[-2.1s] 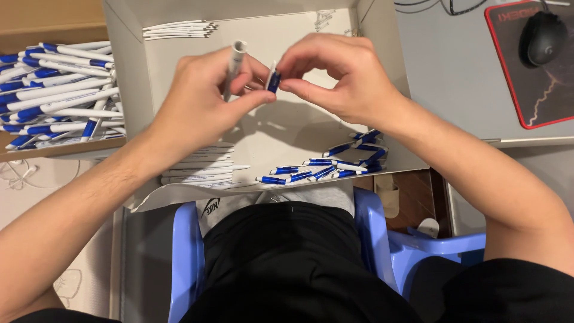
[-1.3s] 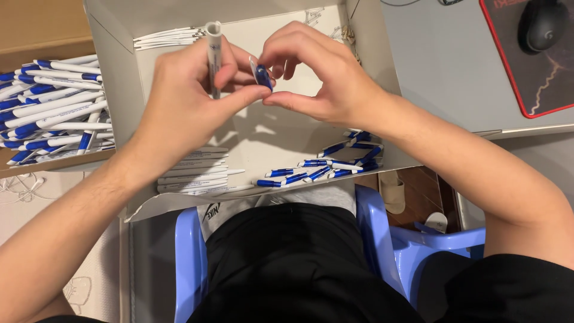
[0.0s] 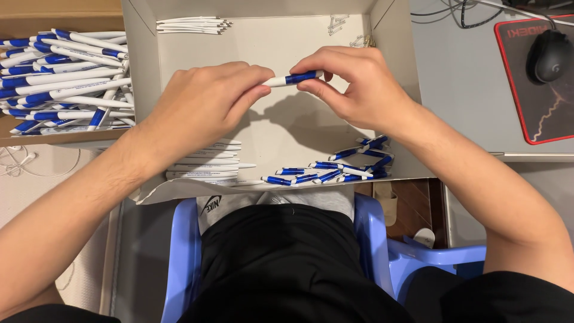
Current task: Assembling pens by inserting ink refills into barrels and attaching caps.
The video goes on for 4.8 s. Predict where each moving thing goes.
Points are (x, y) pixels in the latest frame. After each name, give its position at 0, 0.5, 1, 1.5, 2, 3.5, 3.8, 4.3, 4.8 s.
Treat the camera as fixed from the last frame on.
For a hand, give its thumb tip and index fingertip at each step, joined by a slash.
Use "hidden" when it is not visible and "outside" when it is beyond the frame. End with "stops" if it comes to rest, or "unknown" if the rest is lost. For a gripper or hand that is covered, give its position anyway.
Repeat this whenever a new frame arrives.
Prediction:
white pen barrel: (265, 83) (275, 84) (273, 79) (272, 86) (268, 79) (264, 72) (262, 79) (259, 77) (266, 77)
blue pen cap with white clip: (302, 78) (306, 77) (305, 71) (305, 78) (305, 71) (313, 61) (310, 71) (314, 62) (309, 70)
left hand: (263, 88)/(270, 81) (270, 93)/(272, 79) (270, 89)/(279, 72) (274, 94)/(275, 76) (264, 86)/(275, 77) (261, 79)/(266, 65) (262, 87)/(258, 80) (261, 90)/(260, 70) (260, 84)/(260, 78)
right hand: (297, 82)/(295, 76) (304, 76)/(301, 84) (300, 77)/(305, 72) (307, 78)/(308, 92) (306, 75)/(301, 74) (311, 69)/(309, 62) (312, 62)/(315, 82) (309, 68)/(306, 56) (314, 65)/(322, 81)

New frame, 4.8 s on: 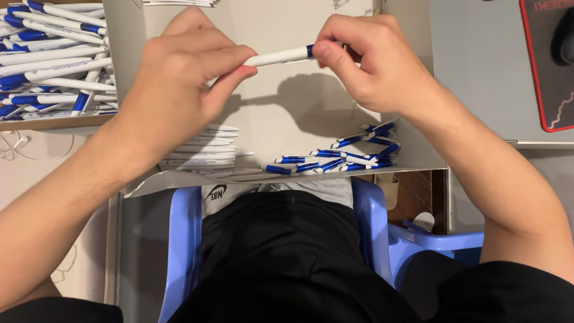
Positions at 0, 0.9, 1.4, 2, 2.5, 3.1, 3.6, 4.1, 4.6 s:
white pen barrel: (265, 59) (65, 23) (40, 44) hidden hidden hidden hidden hidden hidden
thin white ink refill: hidden hidden hidden hidden hidden hidden (208, 57) (194, 39) (256, 86)
left hand: (257, 67)/(257, 61) outside/(69, 28) (42, 55)/(25, 36) (170, 7)/outside (175, 10)/(184, 13) (190, 7)/(185, 1) (197, 59)/(192, 56) (176, 44)/(178, 36) (243, 89)/(243, 83)
right hand: (318, 45)/(327, 64) (329, 14)/(319, 19) (318, 42)/(319, 59) (326, 44)/(326, 61) (332, 44)/(332, 62) (355, 21)/(349, 30) (367, 33)/(360, 31) (342, 27)/(341, 22) (322, 75)/(326, 76)

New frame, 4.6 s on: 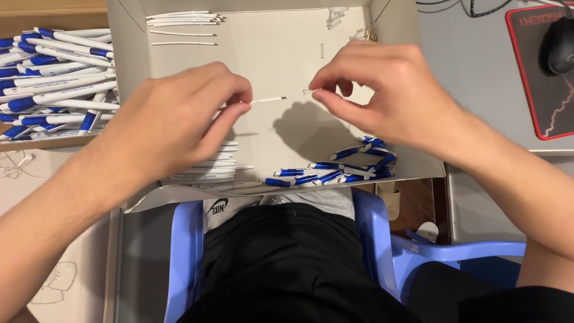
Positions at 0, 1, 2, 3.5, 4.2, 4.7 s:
thin white ink refill: (251, 102) hidden (317, 66) (332, 38) hidden hidden
white pen barrel: hidden hidden (220, 140) (262, 85) (224, 84) (223, 104)
left hand: (239, 105)/(239, 100) (281, 110)/(278, 102) (214, 133)/(207, 142) (244, 102)/(256, 95) (214, 106)/(223, 105) (227, 115)/(220, 115)
right hand: (313, 91)/(316, 92) (293, 106)/(291, 108) (344, 88)/(343, 96) (289, 65)/(272, 58) (372, 130)/(372, 120) (385, 128)/(383, 126)

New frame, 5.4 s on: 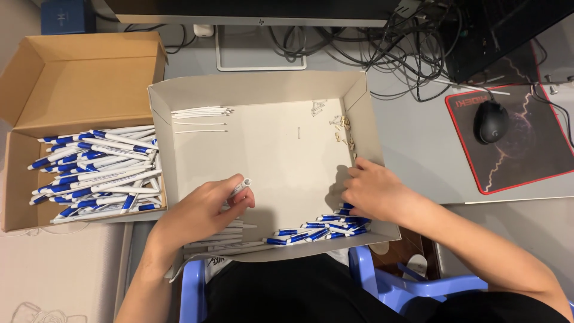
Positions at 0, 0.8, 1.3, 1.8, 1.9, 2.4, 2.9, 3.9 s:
white pen barrel: (238, 188) (230, 183) (227, 176) (226, 177) (227, 177) (221, 176) (246, 174) (254, 182)
blue pen cap with white clip: hidden (264, 192) (247, 177) (251, 177) (251, 178) (248, 176) (267, 174) (277, 178)
small beige pen plunger: hidden hidden hidden hidden hidden (310, 150) (281, 164) hidden
left hand: (247, 205)/(235, 208) (251, 207)/(233, 204) (244, 186)/(220, 197) (238, 189)/(214, 201) (240, 189)/(215, 200) (236, 185)/(209, 200) (255, 182)/(235, 192) (259, 188)/(264, 178)
right hand: (354, 211)/(359, 199) (265, 196)/(261, 192) (347, 134)/(348, 133) (345, 138)/(348, 138) (341, 135)/(342, 135) (312, 152)/(308, 151) (286, 165)/(281, 164) (284, 178)/(276, 173)

